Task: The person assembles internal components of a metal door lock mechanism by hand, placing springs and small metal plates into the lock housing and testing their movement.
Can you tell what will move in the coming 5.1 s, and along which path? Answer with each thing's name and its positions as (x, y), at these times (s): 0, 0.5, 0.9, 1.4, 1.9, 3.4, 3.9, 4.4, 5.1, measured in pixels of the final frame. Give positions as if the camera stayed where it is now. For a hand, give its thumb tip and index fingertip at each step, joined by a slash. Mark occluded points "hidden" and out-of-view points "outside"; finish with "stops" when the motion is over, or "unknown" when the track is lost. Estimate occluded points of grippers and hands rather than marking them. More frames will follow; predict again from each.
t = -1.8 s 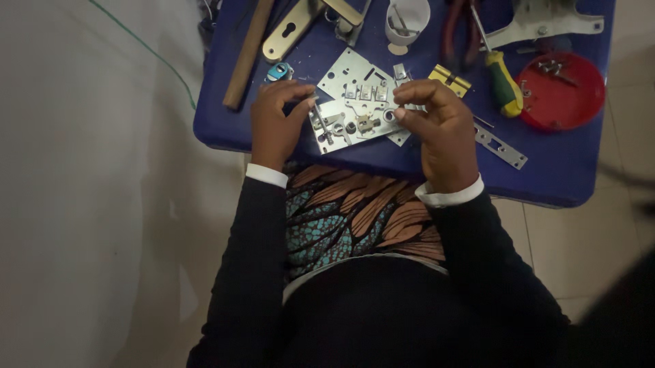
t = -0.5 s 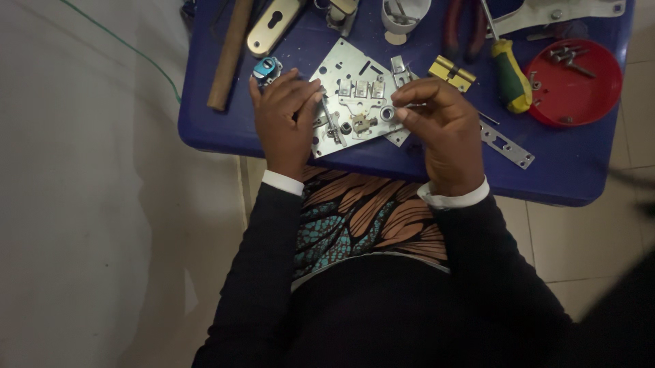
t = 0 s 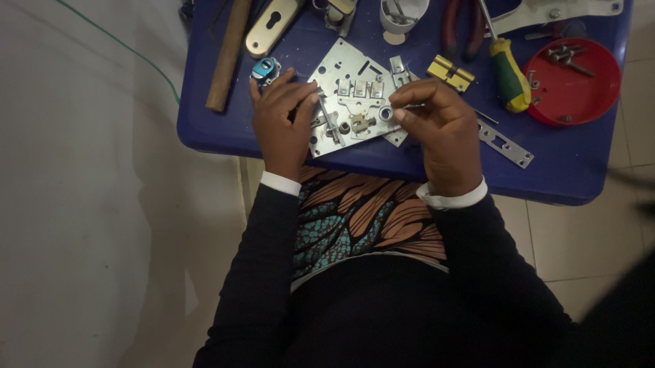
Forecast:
metal latch rod with spring: (327, 119) (331, 120) (330, 119) (319, 119) (316, 121) (315, 124) (317, 125) (325, 132) (328, 132)
left hand: (316, 93)/(317, 89) (318, 95)/(316, 94) (318, 94)/(316, 93) (306, 94)/(307, 87) (304, 96)/(304, 88) (304, 104)/(298, 87) (312, 107)/(305, 91) (313, 108)/(307, 93) (324, 123)/(313, 98)
right hand: (395, 117)/(400, 103) (362, 134)/(364, 119) (342, 144)/(342, 126) (337, 145)/(336, 127) (335, 148)/(334, 127) (340, 144)/(342, 125) (347, 143)/(347, 124) (361, 138)/(362, 119) (403, 140)/(409, 119)

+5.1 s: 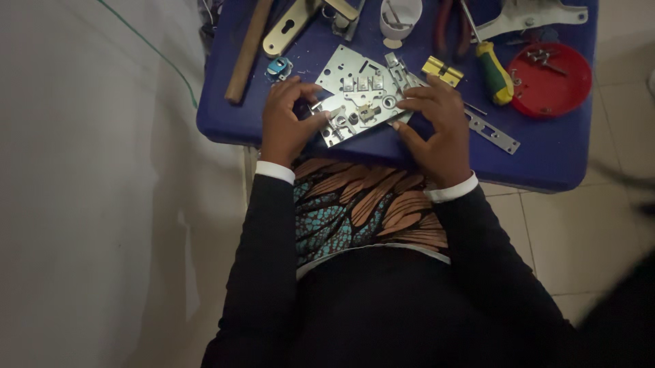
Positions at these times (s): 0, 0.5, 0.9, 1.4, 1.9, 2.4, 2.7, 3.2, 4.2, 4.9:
left hand: (327, 115)/(317, 93) (325, 112)/(318, 95) (322, 111)/(317, 91) (322, 111)/(316, 92) (318, 105)/(315, 93) (325, 107)/(315, 92) (344, 154)/(318, 91) (346, 148)/(321, 96) (341, 136)/(318, 95) (345, 135)/(321, 93)
right hand: (397, 127)/(402, 106) (377, 145)/(379, 124) (355, 152)/(357, 132) (352, 154)/(351, 130) (353, 154)/(349, 129) (355, 153)/(351, 128) stops

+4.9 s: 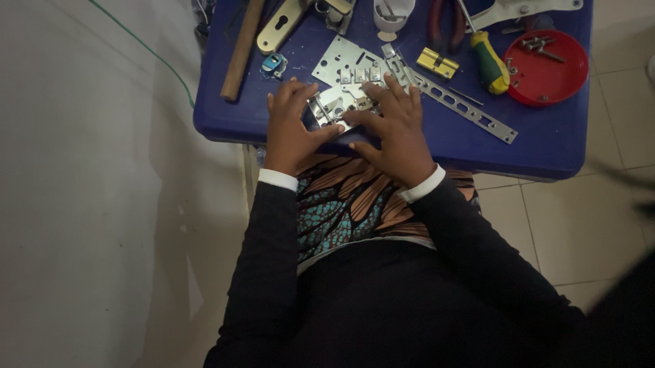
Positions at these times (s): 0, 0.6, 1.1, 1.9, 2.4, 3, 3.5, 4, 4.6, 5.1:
metal latch rod with spring: (323, 111) (322, 107) (287, 93) (289, 95) (290, 94) (320, 95) (324, 100) (326, 108) (329, 103) (326, 102)
small silver lever piece: (337, 110) (331, 110) (331, 110) (323, 108) (324, 105) (410, 55) (394, 69) (387, 74) (384, 80) (383, 82)
left hand: (342, 131)/(317, 90) (342, 126)/(307, 80) (298, 106)/(266, 76) (300, 108)/(265, 78) (301, 108)/(266, 78) (339, 112)/(298, 65) (341, 122)/(308, 77) (345, 135)/(314, 88) (349, 127)/(319, 84) (347, 127)/(318, 85)
right hand: (352, 146)/(348, 119) (351, 143)/(357, 125) (339, 122)/(348, 111) (323, 111)/(340, 108) (324, 103)/(339, 98) (422, 69)/(425, 70) (403, 82)/(412, 82) (397, 89)/(405, 82) (393, 92)/(402, 86) (391, 94)/(402, 88)

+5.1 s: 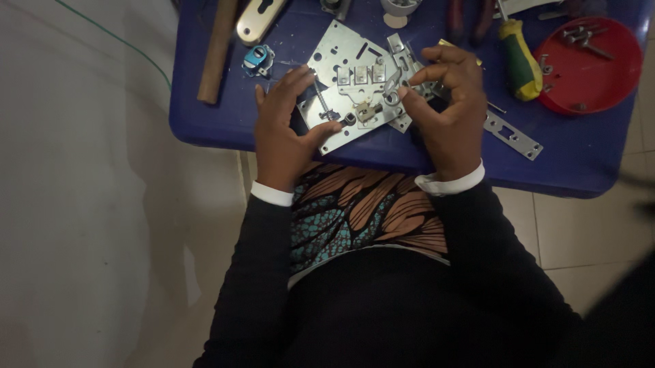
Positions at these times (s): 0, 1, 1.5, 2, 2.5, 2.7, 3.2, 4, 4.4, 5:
left hand: (347, 132)/(312, 78) (345, 134)/(314, 84) (331, 121)/(303, 78) (330, 111)/(312, 76) (324, 98)/(313, 75) (321, 96)/(313, 75) (312, 81)/(307, 70) (309, 77)/(309, 63) (314, 84)/(314, 69) (310, 84)/(325, 70)

